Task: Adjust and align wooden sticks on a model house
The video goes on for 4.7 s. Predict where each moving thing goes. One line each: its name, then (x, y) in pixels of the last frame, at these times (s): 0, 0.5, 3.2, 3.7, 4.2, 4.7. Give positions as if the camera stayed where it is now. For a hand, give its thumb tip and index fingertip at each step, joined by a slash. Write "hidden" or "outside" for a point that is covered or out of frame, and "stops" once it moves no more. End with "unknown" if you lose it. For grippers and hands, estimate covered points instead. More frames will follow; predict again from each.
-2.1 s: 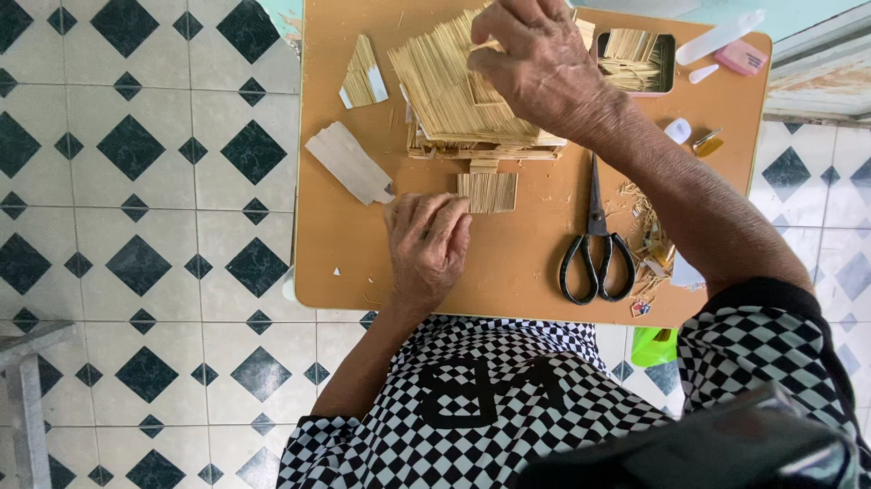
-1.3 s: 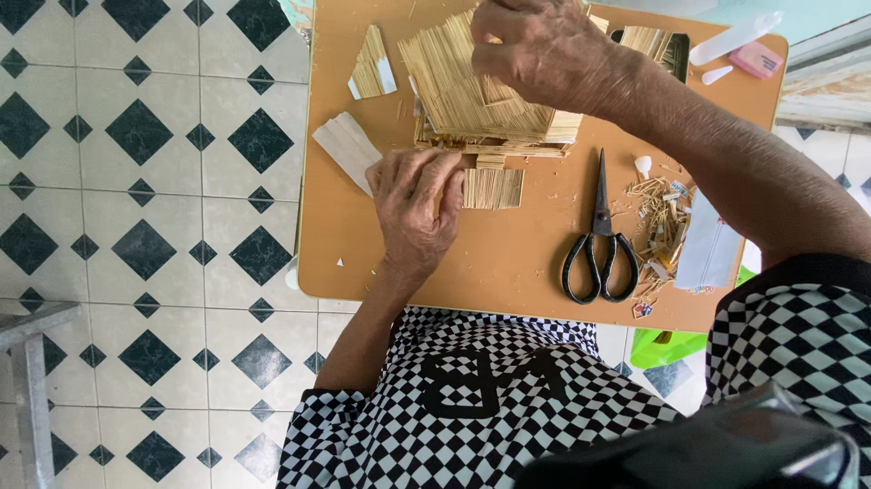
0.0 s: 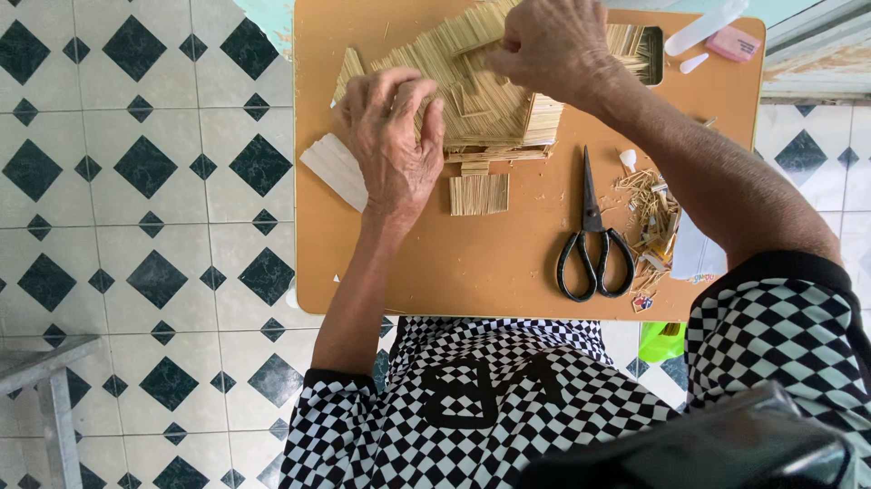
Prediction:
small bundle of thin wooden sticks: hidden hidden (463, 252) (469, 241) (476, 237) (479, 240)
left hand: (435, 89)/(436, 94) (442, 76)/(442, 76) (443, 252)/(440, 257) (451, 246)/(447, 247) (458, 244)/(456, 247) (464, 245)/(461, 248)

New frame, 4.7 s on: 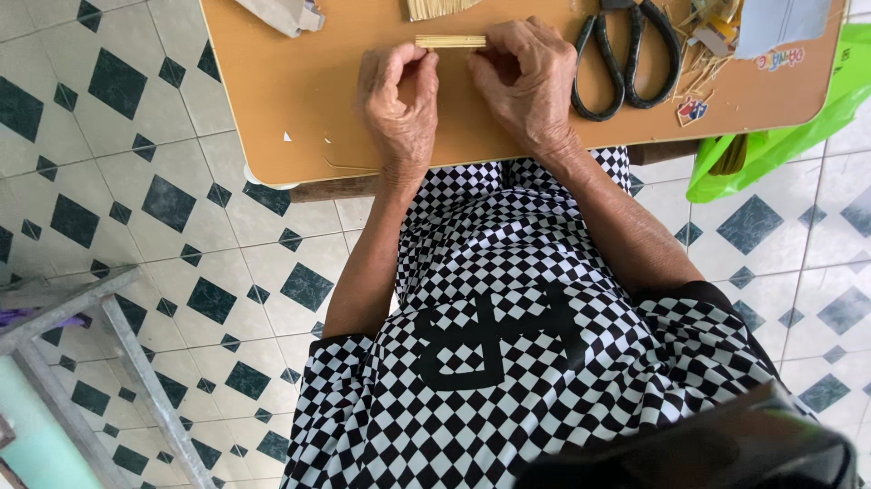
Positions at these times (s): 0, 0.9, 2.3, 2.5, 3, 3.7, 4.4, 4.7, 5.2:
small bundle of thin wooden sticks: (450, 41) (451, 43) (449, 42) (449, 43) (451, 45) (459, 25) (469, 37) (464, 36) (450, 41)

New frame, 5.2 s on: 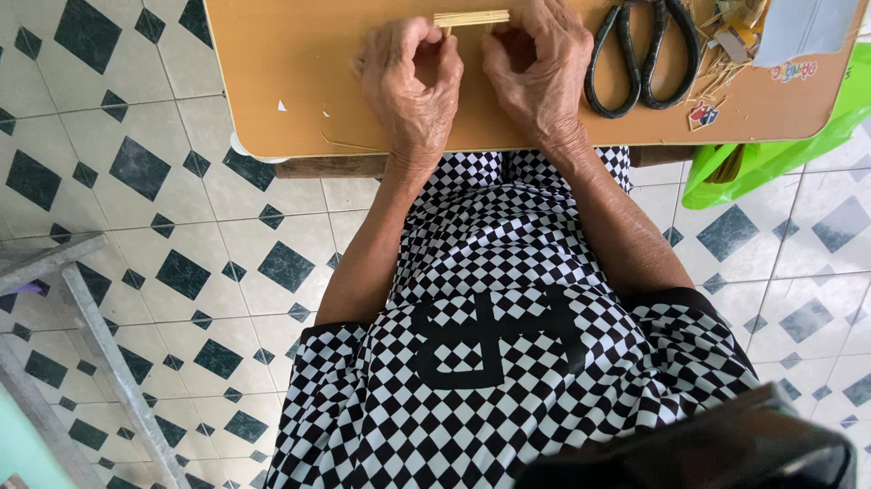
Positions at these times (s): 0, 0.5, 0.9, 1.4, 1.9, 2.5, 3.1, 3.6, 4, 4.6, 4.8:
left hand: (447, 39)/(436, 43) (445, 38)/(440, 39) (444, 33)/(443, 33) (449, 34)/(442, 32) (453, 33)/(443, 34) (452, 34)/(445, 34) (453, 38)/(447, 37) (455, 36)/(448, 30) stops
right hand: (494, 39)/(503, 42) (496, 31)/(502, 31) (498, 21)/(502, 18) (496, 30)/(506, 23) (493, 31)/(505, 20) (495, 28)/(508, 27) (499, 33)/(506, 36) (497, 36)/(508, 41) (496, 36)/(503, 30) (503, 38)/(497, 20) (497, 38)/(499, 27)

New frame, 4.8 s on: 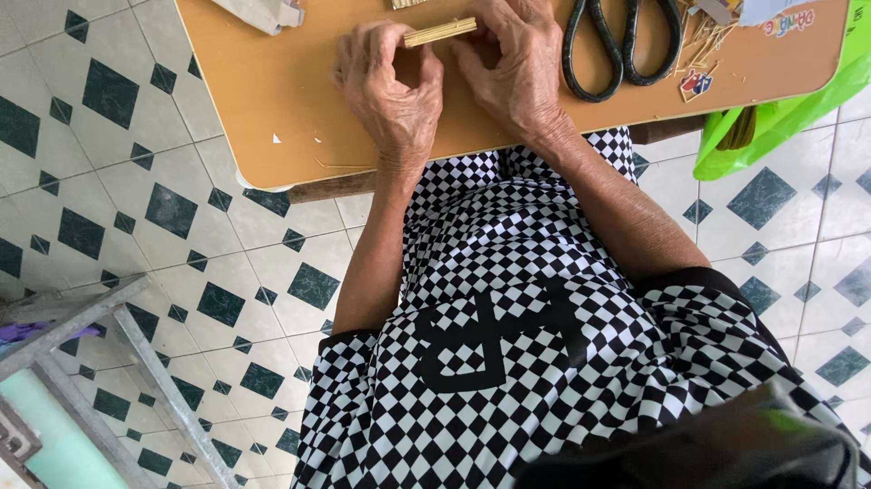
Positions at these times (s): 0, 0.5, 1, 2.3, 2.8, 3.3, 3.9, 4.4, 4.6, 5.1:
small bundle of thin wooden sticks: (440, 31) (438, 30) (457, 34) (436, 16) (439, 20) (437, 22) (436, 21) (436, 22) (434, 22) (426, 29)
right hand: (462, 41)/(461, 29) (457, 32)/(470, 38) (468, 38)/(462, 32) (467, 30)/(471, 30) (464, 36)/(483, 41) (458, 31)/(471, 33) (464, 30)/(473, 34) (462, 40)/(470, 31) (456, 43)/(459, 3) (448, 29)/(440, 1)

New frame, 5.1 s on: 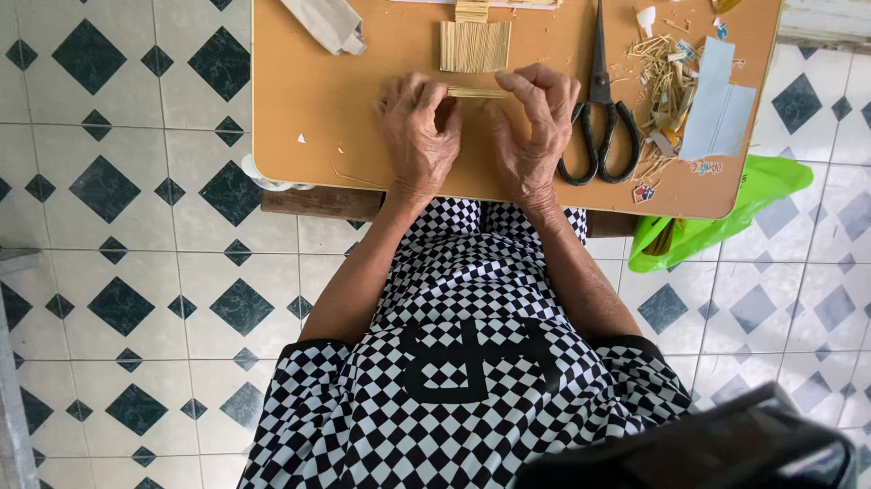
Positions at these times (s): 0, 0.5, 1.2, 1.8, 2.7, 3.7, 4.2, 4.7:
right hand: (496, 98)/(501, 76) (489, 98)/(493, 88) (486, 117)/(499, 75) (478, 112)/(493, 73) (483, 111)/(492, 72) (494, 101)/(503, 101) stops

